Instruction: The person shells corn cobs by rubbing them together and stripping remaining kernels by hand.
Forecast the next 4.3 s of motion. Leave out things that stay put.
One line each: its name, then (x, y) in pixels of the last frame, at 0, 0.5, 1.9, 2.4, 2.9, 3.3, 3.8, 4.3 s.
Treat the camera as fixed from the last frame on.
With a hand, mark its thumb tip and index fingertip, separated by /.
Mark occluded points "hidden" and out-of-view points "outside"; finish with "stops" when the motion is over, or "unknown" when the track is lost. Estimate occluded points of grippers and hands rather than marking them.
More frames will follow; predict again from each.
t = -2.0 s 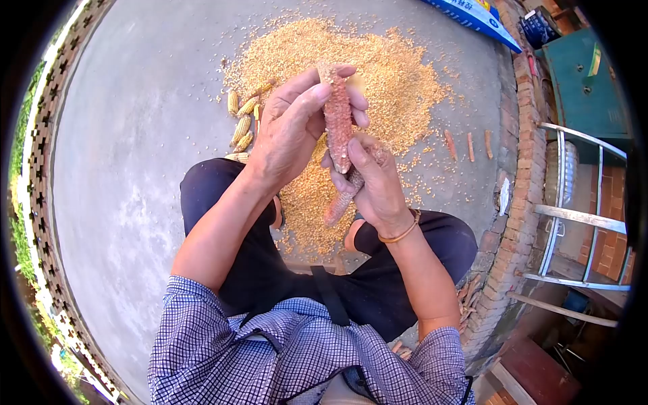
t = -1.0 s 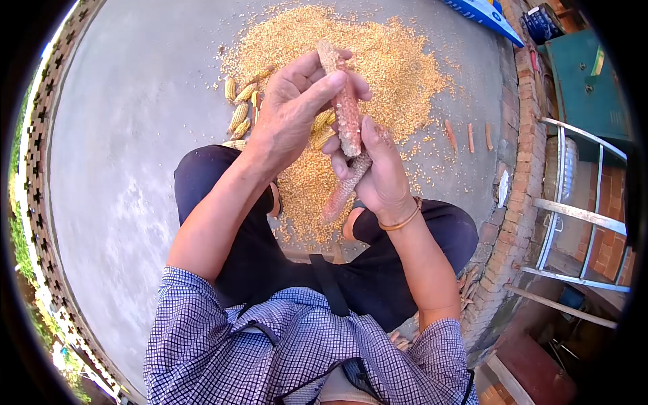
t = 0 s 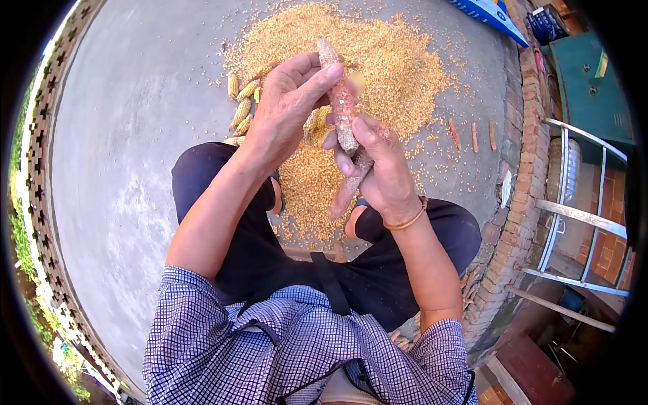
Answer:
bare red corn cob with pale tip: (340, 96) (476, 122) hidden hidden hidden hidden hidden hidden
bare pinkish corn cob with orange butt: (354, 176) (497, 145) (473, 216) (473, 211) (470, 203) (476, 168) (432, 131) (425, 136)
partly shelled yellow corn ear with gray tip: hidden hidden hidden hidden hidden (273, 44) (386, 97) (377, 116)
left hand: (332, 62)/(345, 64) (320, 62)/(319, 48) (261, 146)/(253, 135) (266, 138)/(265, 129) (267, 140)/(263, 131) (273, 40)/(285, 46) (381, 78)/(400, 84) (367, 76)/(385, 98)
right hand: (359, 119)/(335, 121) (487, 137)/(490, 140) (462, 196)/(469, 184) (462, 193)/(469, 180) (457, 186)/(464, 174) (465, 147)/(473, 136) (432, 86)/(417, 70) (424, 95)/(408, 74)

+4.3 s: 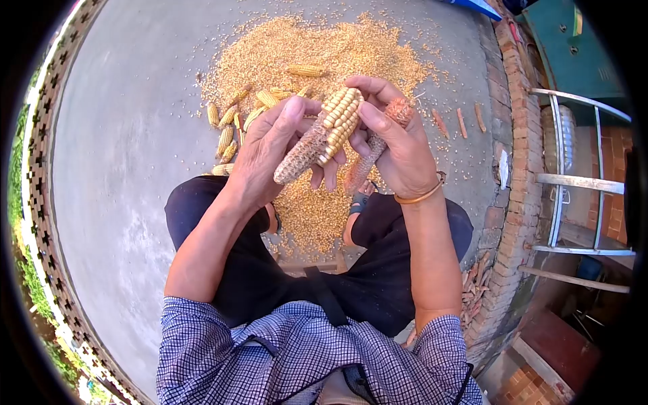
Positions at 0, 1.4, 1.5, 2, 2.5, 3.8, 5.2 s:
bare pinkish corn cob with orange butt: (377, 145) (385, 151) (389, 147) (379, 155) (377, 155) (386, 122) (390, 124)
partly shelled yellow corn ear with gray tip: (321, 136) (301, 89) (301, 91) (314, 108) (317, 115) (350, 127) (351, 126)
left hand: (299, 99)/(330, 113) (282, 96)/(316, 74) (276, 96)/(318, 79) (284, 106)/(331, 105) (289, 106)/(335, 112) (349, 146)/(348, 109) (349, 141)/(348, 111)
right hand: (364, 103)/(349, 82) (340, 137)/(351, 113) (360, 122)/(365, 106) (366, 110)/(365, 99) (368, 109)/(362, 96) (368, 93)/(370, 91) (367, 88)/(358, 107)

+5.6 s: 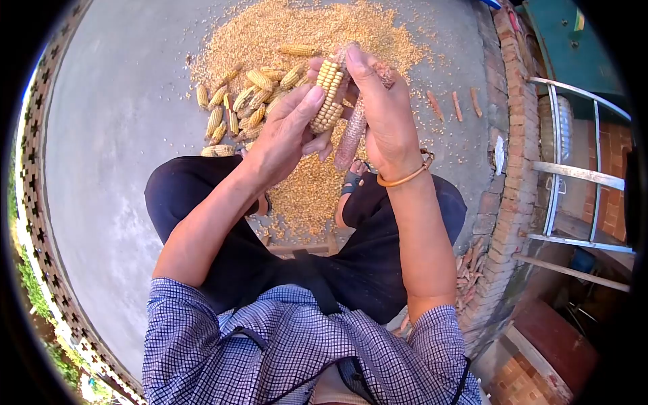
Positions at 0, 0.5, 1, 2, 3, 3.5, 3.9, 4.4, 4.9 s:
bare pinkish corn cob with orange butt: (357, 122) (376, 82) (340, 118) (348, 122) (391, 81) (357, 110) (373, 97) (357, 103) (361, 110)
partly shelled yellow corn ear with gray tip: (332, 90) (338, 90) (327, 84) (340, 87) (351, 94) (341, 93) (342, 92) (328, 76) (326, 89)
left hand: (317, 86)/(342, 93) (338, 106)/(340, 87) (319, 86)/(333, 90) (331, 108)/(336, 84) (332, 108)/(345, 109) (339, 120)/(334, 82) (336, 120)/(332, 95) (295, 80)/(335, 89) (295, 85)/(343, 107)
right hand: (358, 49)/(330, 59) (349, 56)/(348, 80) (343, 51)/(324, 58) (364, 49)/(336, 49) (377, 43)/(350, 63) (356, 50)/(340, 77) (353, 47)/(347, 72) (375, 44)/(333, 51) (360, 52)/(341, 43)

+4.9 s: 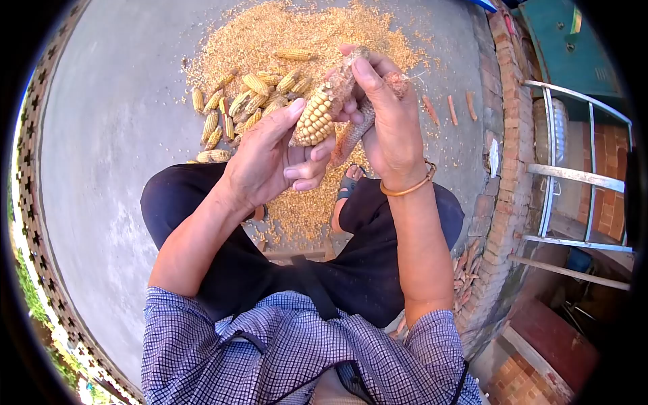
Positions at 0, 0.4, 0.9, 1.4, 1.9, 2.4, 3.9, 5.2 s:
bare pinkish corn cob with orange butt: (362, 120) (361, 123) (361, 125) (360, 124) (345, 120) (330, 100) (342, 102) (343, 95)
partly shelled yellow corn ear with gray tip: (328, 99) (325, 105) (322, 111) (318, 117) (294, 102) (310, 128) (312, 124) (312, 120)
left hand: (296, 95)/(345, 118) (297, 92)/(339, 111) (300, 99)/(332, 130) (302, 102)/(337, 125) (274, 87)/(305, 89) (309, 106)/(334, 107) (316, 107)/(338, 99) (314, 105)/(333, 92)
right hand: (362, 63)/(343, 53) (342, 69)/(342, 64) (336, 72)/(340, 77) (324, 78)/(333, 85) (306, 100)/(319, 61) (301, 88)/(315, 83) (313, 86)/(320, 75) (313, 76)/(326, 76)

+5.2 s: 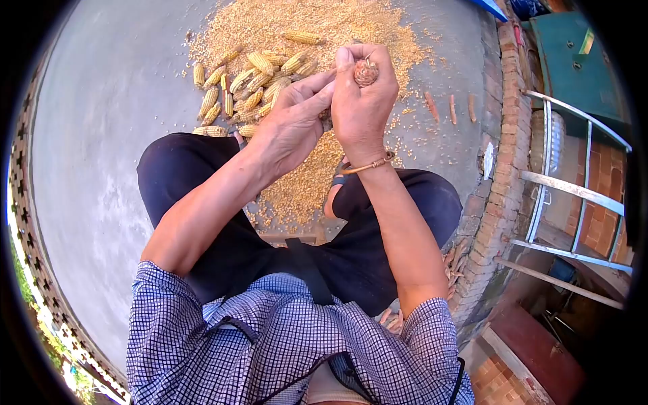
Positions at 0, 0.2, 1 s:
bare pinkish corn cob with orange butt: (363, 76) (365, 94) (360, 102)
partly shelled yellow corn ear with gray tip: (330, 96) (337, 83) (337, 71)
left hand: (337, 81)/(354, 72) (331, 65)/(348, 57) (328, 62)/(346, 55)
right hand: (336, 53)/(348, 55) (347, 47)/(345, 38) (360, 38)/(348, 37)

